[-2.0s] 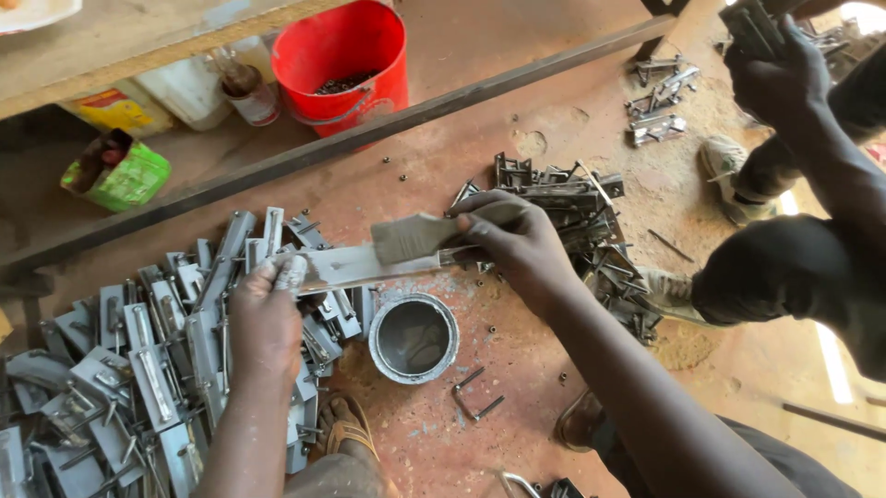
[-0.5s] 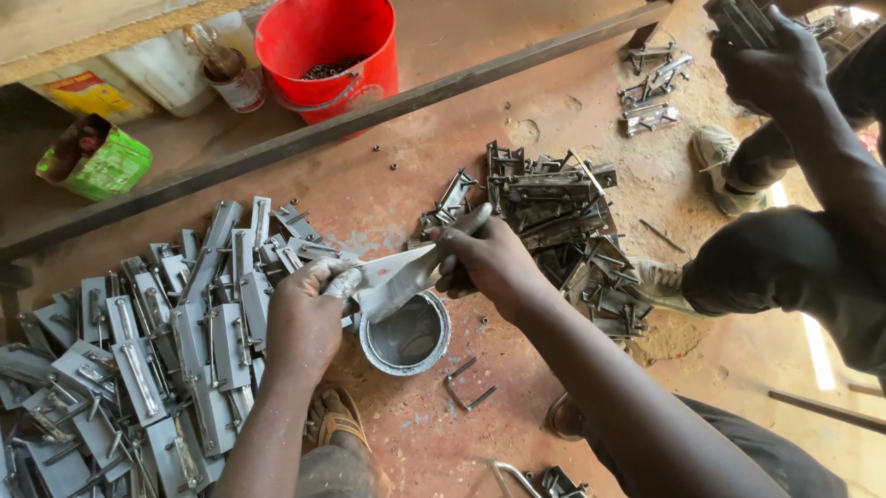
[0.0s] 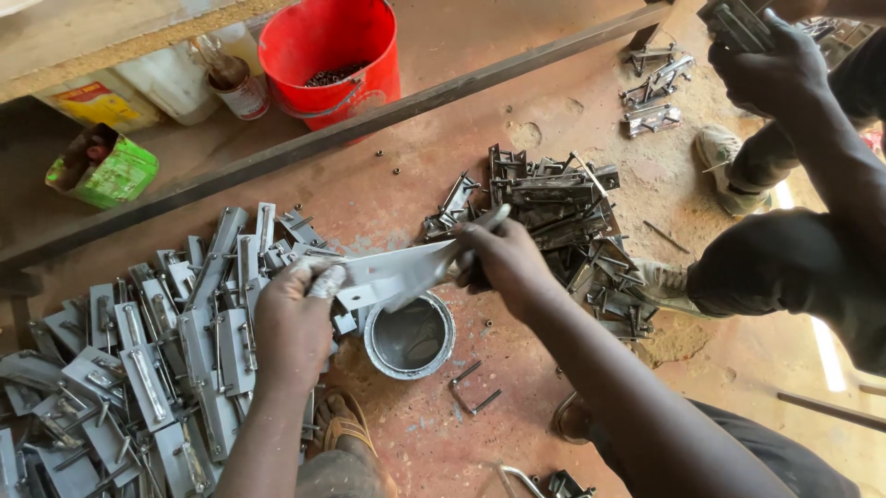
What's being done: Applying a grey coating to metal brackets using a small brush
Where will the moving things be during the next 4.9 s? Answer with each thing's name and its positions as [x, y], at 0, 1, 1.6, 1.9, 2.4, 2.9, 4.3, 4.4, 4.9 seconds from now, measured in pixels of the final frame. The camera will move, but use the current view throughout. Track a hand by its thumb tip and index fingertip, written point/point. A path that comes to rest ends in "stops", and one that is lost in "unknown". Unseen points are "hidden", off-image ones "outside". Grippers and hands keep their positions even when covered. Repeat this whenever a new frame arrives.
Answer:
small paint brush: [446, 259] [472, 242] [430, 250] [495, 237] [464, 248] [419, 258] [400, 244] [420, 239] [440, 211]
grey coated angle bracket: [381, 275] [352, 268] [368, 272] [353, 272] [360, 266] [360, 267] [373, 271] [366, 261] [347, 258]
left hand: [331, 271]/[343, 266] [286, 255]/[290, 252] [315, 257]/[317, 252] [300, 257]/[302, 255] [303, 252]/[305, 249] [287, 255]/[290, 254] [321, 257]/[330, 258] [301, 259]/[312, 255] [279, 258]/[285, 258]
right hand: [453, 230]/[460, 247] [490, 205]/[493, 219] [444, 213]/[446, 237] [496, 213]/[506, 219] [476, 218]/[477, 220] [456, 243]/[444, 239] [422, 238]/[414, 224] [438, 235]/[434, 221] [465, 212]/[456, 207]

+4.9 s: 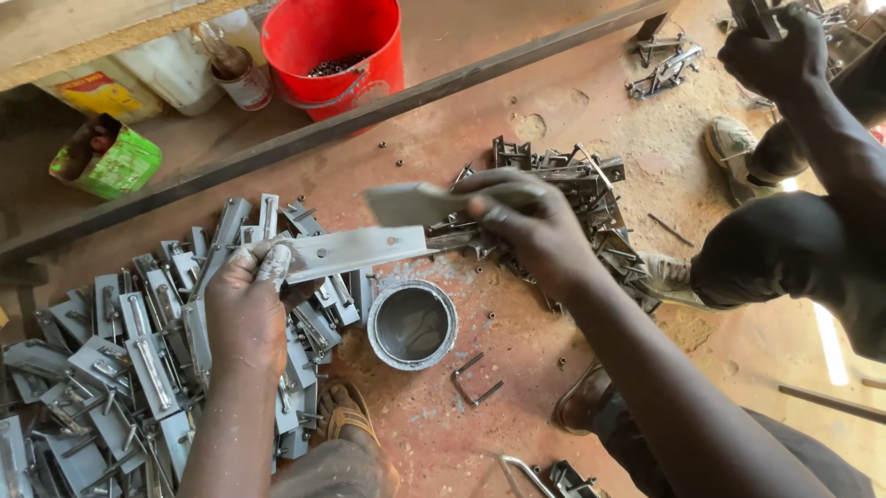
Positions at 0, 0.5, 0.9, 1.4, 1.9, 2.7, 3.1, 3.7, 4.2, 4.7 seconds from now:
small paint brush: [443, 202] [430, 227] [404, 240] [501, 178] [503, 170] [469, 238] [422, 247] [426, 234] [534, 261] [540, 242]
grey coated angle bracket: [349, 250] [351, 250] [374, 263] [380, 271] [350, 274] [356, 272] [371, 267] [394, 275] [350, 253] [379, 259]
left hand: [281, 250]/[287, 250] [280, 249]/[283, 248] [309, 251]/[319, 248] [319, 274]/[328, 266] [338, 273]/[351, 262] [297, 262]/[295, 255] [310, 254]/[312, 245] [341, 261]/[345, 252] [296, 251]/[293, 243] [333, 242]/[340, 230]
right hand: [468, 203]/[459, 198] [443, 229]/[434, 211] [425, 227]/[420, 222] [521, 169]/[522, 176] [529, 160]/[524, 158] [485, 224]/[480, 230] [440, 231]/[435, 239] [440, 210]/[435, 228] [519, 217]/[523, 231] [506, 316]/[523, 304]

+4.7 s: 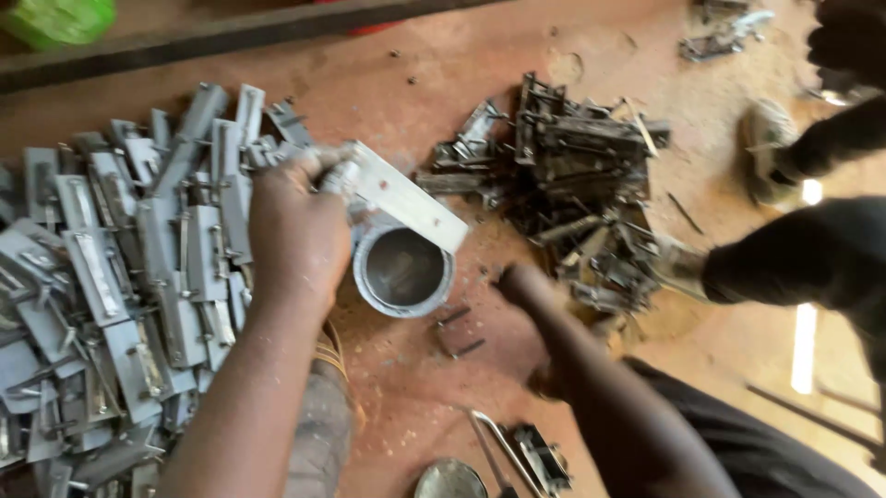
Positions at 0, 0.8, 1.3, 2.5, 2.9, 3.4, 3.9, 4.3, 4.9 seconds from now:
small paint brush: [581, 211] [590, 182] [558, 289] [508, 239] [526, 223] [560, 209] [533, 284] [547, 310] [508, 328]
grey coated angle bracket: [399, 198] [413, 208] [423, 214] [432, 216] [456, 235] [462, 277] [460, 327] [499, 206] [468, 208]
square steel U-bolt: [453, 336] [555, 187] [521, 219] [465, 246] [478, 257] [472, 317] [504, 256] [522, 221] [507, 206]
left hand: [345, 166]/[355, 152] [358, 157]/[368, 150] [361, 153]/[369, 148] [392, 162]/[405, 155] [431, 173]/[438, 164] [453, 224]/[471, 212] [473, 283]/[490, 301] [400, 247]/[413, 243] [496, 217]/[498, 253]
right hand: [500, 278]/[519, 269] [560, 190]/[564, 194] [523, 203]/[511, 214] [461, 253]/[475, 236] [478, 245]/[527, 205] [520, 232]/[518, 199] [504, 313]/[498, 306] [504, 238]/[507, 239] [474, 246]/[474, 251]

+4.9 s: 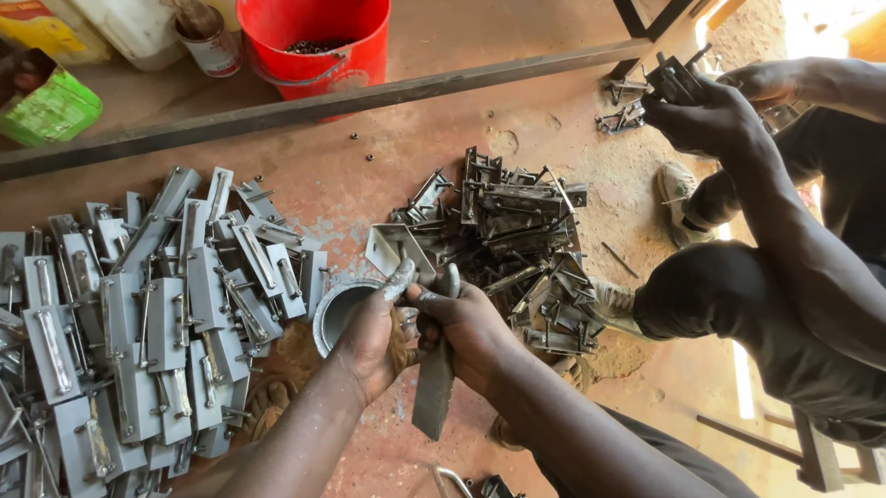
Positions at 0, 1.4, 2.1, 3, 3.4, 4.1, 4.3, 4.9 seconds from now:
small paint brush: [438, 360] [398, 322] [499, 204] [458, 248] [470, 253] [435, 226] [442, 255] [500, 190]
grey coated angle bracket: [396, 257] [360, 313] [348, 272] [312, 212] [317, 212] [342, 220] [317, 212] [387, 259]
square steel U-bolt: [411, 252] hidden hidden [343, 201] [348, 205] [353, 195] [331, 196] hidden
left hand: [417, 263]/[425, 294] [364, 319]/[310, 333] [354, 255]/[352, 302] [350, 257]/[272, 195] [344, 264]/[266, 195] [352, 269]/[303, 225] [340, 261]/[279, 221] [386, 320]/[356, 261]
right hand: [404, 289]/[406, 294] [407, 300]/[406, 313] [524, 189]/[521, 200] [488, 221]/[487, 241] [497, 221]/[503, 229] [462, 206]/[473, 222] [456, 231]/[466, 244] [524, 170]/[530, 189]

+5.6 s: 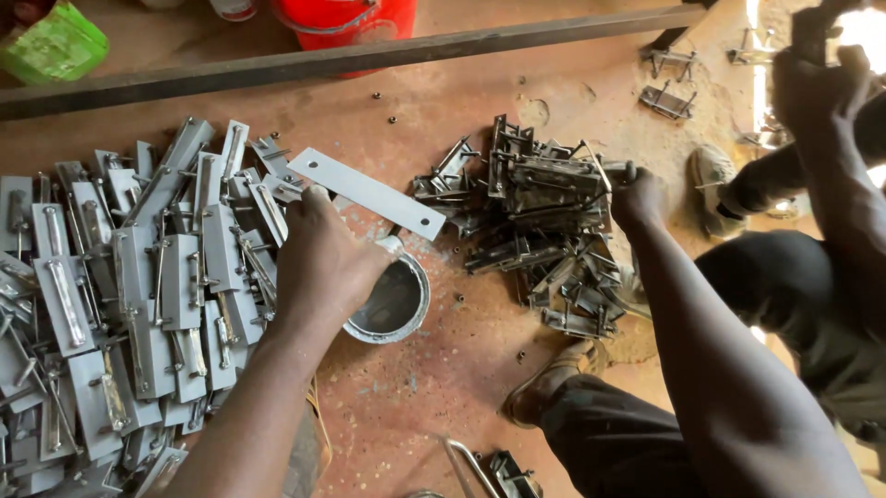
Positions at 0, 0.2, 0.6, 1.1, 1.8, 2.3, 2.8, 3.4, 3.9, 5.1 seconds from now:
small paint brush: [626, 177] [617, 176] [629, 184] [545, 310] [517, 289] [507, 289] [512, 293] [506, 277] [484, 260] [319, 313]
grey coated angle bracket: [367, 194] [374, 203] [383, 197] [403, 194] [413, 196] [415, 196] [422, 202] [433, 219] [441, 248] hidden
long square steel U-bolt: [597, 167] [596, 162] [636, 110] [502, 173] [454, 179] [452, 183] [444, 191] [438, 225] [442, 250] hidden
left hand: [387, 244]/[327, 206] [381, 251]/[334, 211] [404, 245]/[348, 193] [408, 255]/[362, 187] [406, 259]/[377, 185] [407, 256]/[377, 186] [407, 269]/[381, 189] [424, 277]/[402, 204] [418, 297]/[408, 269] [355, 214]/[367, 201]
right hand: [613, 175]/[621, 184] [598, 183]/[606, 183] [635, 142]/[644, 137] [521, 234]/[511, 222] [475, 231]/[464, 229] [470, 235]/[457, 234] [464, 237]/[455, 238] [440, 268]/[450, 213] [464, 287]/[471, 267] [295, 333]/[304, 319]

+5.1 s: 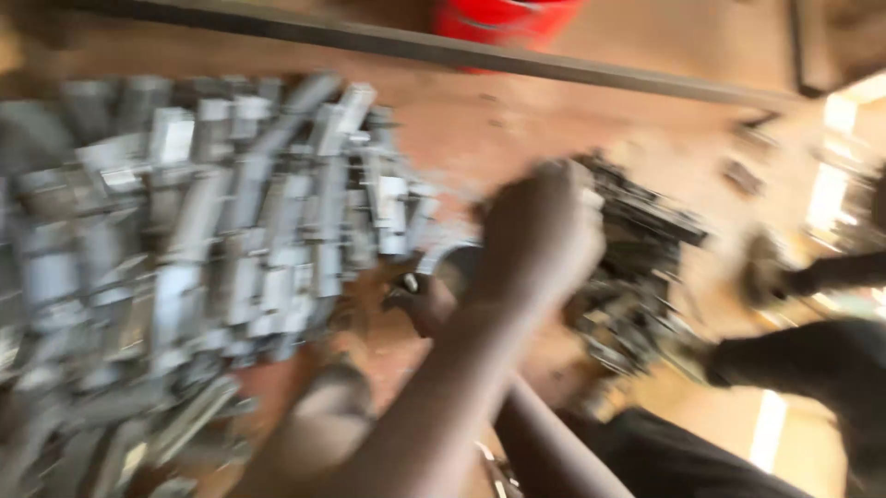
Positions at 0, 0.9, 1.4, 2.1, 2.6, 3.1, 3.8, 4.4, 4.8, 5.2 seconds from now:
small paint brush: [410, 285] [686, 249] [732, 321] [685, 322] [653, 262] [605, 292] [654, 314] [637, 296] [516, 303] hidden
dusty bare steel angle bracket: hidden [628, 220] [647, 247] [570, 195] [618, 228] [529, 200] [603, 276] [637, 236] [601, 173] [559, 163]
dark square steel U-bolt: hidden hidden [642, 226] [599, 226] [557, 219] [533, 279] [498, 369] stops
left hand: [576, 203]/[571, 195] [611, 222]/[585, 230] [637, 225]/[601, 254] [599, 176]/[574, 196] [607, 232]/[609, 224] [524, 188]/[518, 180] [606, 255]/[604, 259] [623, 255]/[622, 251] [545, 190]/[550, 202] [524, 182]/[523, 189]
right hand: [385, 298]/[391, 287] [641, 220]/[644, 212] [682, 263]/[674, 267] [662, 233]/[658, 252] [623, 267]/[635, 263] [598, 307]/[610, 309] [643, 226]/[631, 238] [706, 207]/[662, 219] [534, 301]/[534, 296] [462, 295]/[460, 289]

